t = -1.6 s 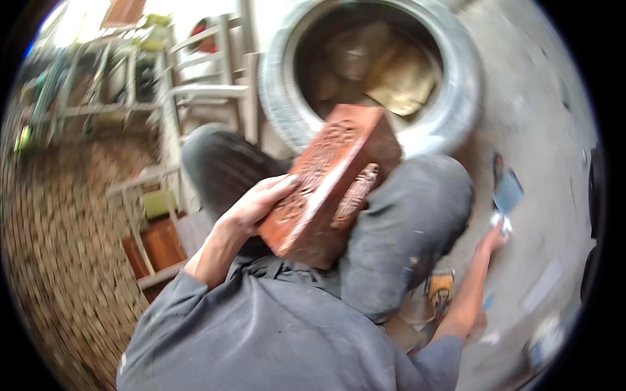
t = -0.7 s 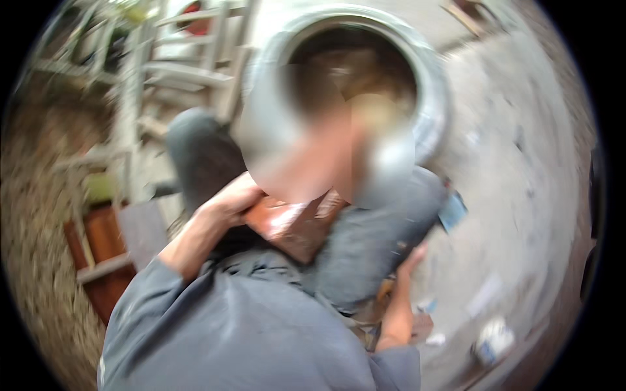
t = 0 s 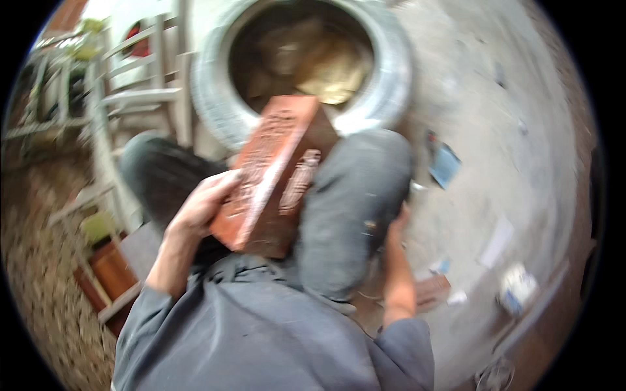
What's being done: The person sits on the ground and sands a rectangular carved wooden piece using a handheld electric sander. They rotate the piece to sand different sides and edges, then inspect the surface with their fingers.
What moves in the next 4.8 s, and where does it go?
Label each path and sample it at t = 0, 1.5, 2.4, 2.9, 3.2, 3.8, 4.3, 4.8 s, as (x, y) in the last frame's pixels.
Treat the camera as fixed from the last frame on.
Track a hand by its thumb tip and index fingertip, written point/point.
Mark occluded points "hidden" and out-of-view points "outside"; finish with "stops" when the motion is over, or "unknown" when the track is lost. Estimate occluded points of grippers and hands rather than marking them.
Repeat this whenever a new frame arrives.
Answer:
carved reddish wooden box: (274, 176) (283, 183) (284, 182) (284, 182) (284, 181) (285, 176) (284, 165) (286, 163)
left hand: (239, 171)/(256, 174) (267, 173)/(284, 180) (269, 176)/(282, 184) (268, 177)/(281, 186) (269, 178)/(282, 185) (272, 179)/(284, 183) (267, 179)/(276, 179) (267, 174)/(275, 176)
right hand: (390, 195)/(393, 195) (279, 254)/(263, 245) (306, 256)/(269, 234) (293, 271)/(260, 249) (291, 272)/(254, 252) (297, 269)/(284, 260) outside outside

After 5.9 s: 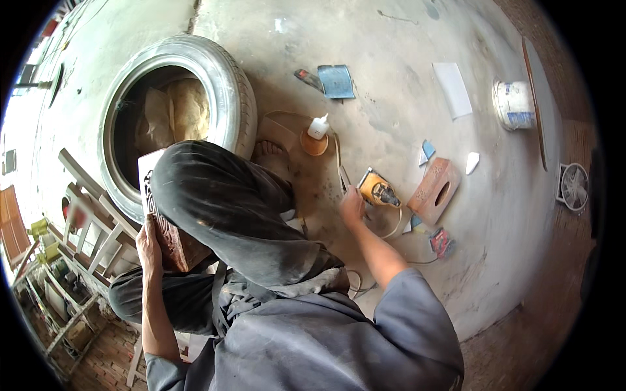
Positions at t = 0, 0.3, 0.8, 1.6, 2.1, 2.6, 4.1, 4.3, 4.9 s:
carved reddish wooden box: (168, 220) (168, 233) (169, 235) (183, 198) (198, 207) (203, 210) (198, 205) stops
narrow scraper with orange handle: hidden hidden hidden (421, 162) (220, 169) (247, 187) (203, 226) (189, 225) (204, 228)
left hand: (148, 216)/(160, 224) (147, 217)/(159, 219) (146, 213)/(157, 213) (161, 193)/(168, 191) (181, 188)/(169, 193) (180, 185)/(165, 192) (153, 172)/(155, 181) stops
right hand: (350, 196)/(350, 187) (355, 206)/(357, 197) (351, 207)/(352, 207) (410, 168)/(413, 157) (217, 188)/(221, 167) (240, 226)/(241, 183) (231, 229)/(197, 229) (215, 228)/(184, 227) (227, 230)/(196, 230)

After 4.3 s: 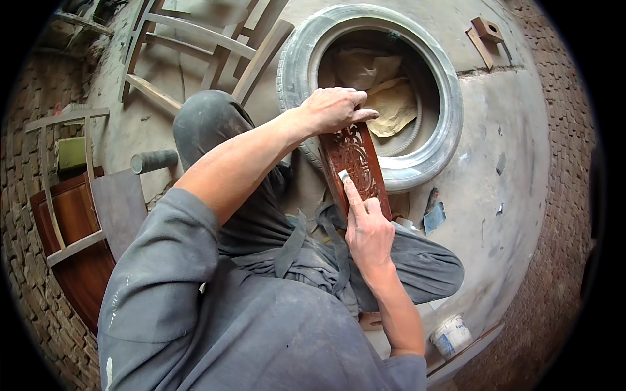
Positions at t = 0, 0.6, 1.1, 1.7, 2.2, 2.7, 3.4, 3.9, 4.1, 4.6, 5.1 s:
narrow scraper with orange handle: (345, 180) (349, 197) (342, 176) (344, 176) (341, 164) (337, 154) (341, 155) (344, 160) (342, 152) (345, 162) (353, 196)
left hand: (376, 117)/(355, 108) (377, 115)/(355, 107) (376, 116)/(353, 108) (378, 116)/(356, 109) (378, 119)/(355, 110) (379, 120)/(356, 110) (361, 106)/(365, 104) (367, 113)/(370, 110) stops
right hand: (354, 209)/(349, 180) (356, 220)/(349, 194) (353, 208)/(343, 178) (356, 206)/(345, 173) (352, 195)/(342, 164) (352, 188)/(342, 159) (349, 184)/(343, 156) (352, 188)/(346, 159) (351, 183)/(345, 151) (352, 191)/(346, 161) (358, 222)/(354, 194)

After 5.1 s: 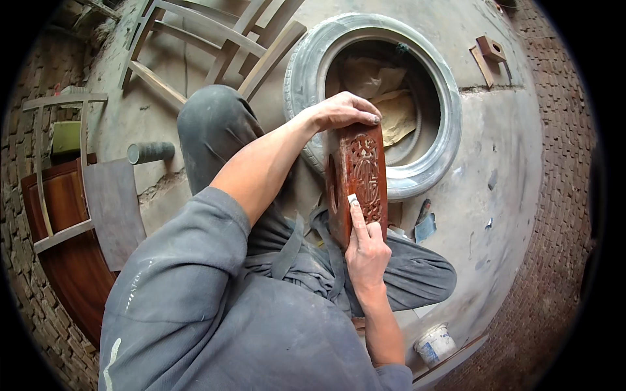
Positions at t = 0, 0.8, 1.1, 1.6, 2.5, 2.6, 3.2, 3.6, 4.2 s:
carved reddish wooden box: (357, 182) (356, 183) (357, 181) (357, 182) (358, 176) (359, 177) (355, 187) (356, 181) (354, 194)
narrow scraper with orange handle: (353, 201) (348, 195) (348, 186) (347, 170) (348, 150) (349, 153) (370, 167) (383, 160) (363, 176)
left hand: (376, 122)/(378, 119) (376, 122)/(378, 120) (377, 122)/(378, 120) (378, 122)/(379, 120) (380, 123)/(381, 120) (379, 124)/(380, 122) (342, 101)/(342, 103) (360, 234)/(331, 182) (346, 211)/(337, 183)
right hand: (356, 228)/(355, 200) (353, 223)/(349, 195) (354, 216)/(349, 185) (355, 202)/(351, 170) (354, 184)/(351, 153) (354, 185)/(351, 153) (369, 188)/(375, 165) (382, 173)/(389, 151) (361, 194)/(367, 170)

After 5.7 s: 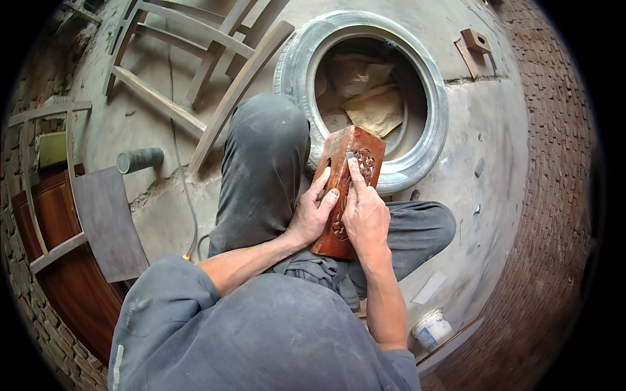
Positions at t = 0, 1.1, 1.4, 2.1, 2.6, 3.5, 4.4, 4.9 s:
narrow scraper with orange handle: (350, 161) (355, 146) (351, 148) (345, 155) (357, 136) (352, 140) (352, 151) (357, 137)
right hand: (354, 190)/(354, 161) (350, 175)/(359, 143) (348, 176)/(355, 146) (342, 183)/(352, 153) (348, 169)/(359, 138) (346, 170)/(357, 142) (348, 175)/(358, 147) (351, 167)/(359, 139)

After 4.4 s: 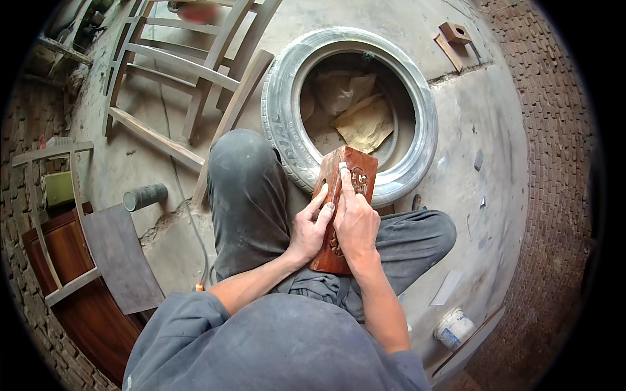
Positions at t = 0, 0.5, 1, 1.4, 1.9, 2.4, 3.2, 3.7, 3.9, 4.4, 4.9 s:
carved reddish wooden box: (340, 207) (341, 209) (346, 208) (343, 204) (335, 197) (321, 182) (310, 181) (332, 194) (339, 204) (341, 218) (341, 220)
narrow scraper with orange handle: (343, 169) (346, 155) (430, 238) (518, 370) hidden hidden hidden hidden hidden hidden hidden
yellow electric palm sander: hidden hidden hidden hidden (367, 293) (367, 293) (367, 293) (360, 296) (367, 305) (491, 272) (412, 226)
left hand: (331, 205)/(327, 184) (332, 207)/(327, 186) (331, 200)/(330, 183) (329, 194)/(329, 178) (326, 181)/(326, 172) (316, 160)/(314, 163) (313, 158)/(308, 163) (332, 170)/(323, 178) (338, 182)/(332, 187) (342, 198)/(342, 188) (343, 203)/(343, 193)
right hand: (343, 193)/(349, 165) (345, 185)/(349, 157) (500, 284)/(470, 310) (507, 384)/outside (439, 270)/(429, 269) (330, 265)/(332, 266) (335, 261)/(345, 258) (353, 300)/(371, 293) (372, 303)/(386, 302) (490, 283)/(507, 272) (419, 225)/(437, 205)

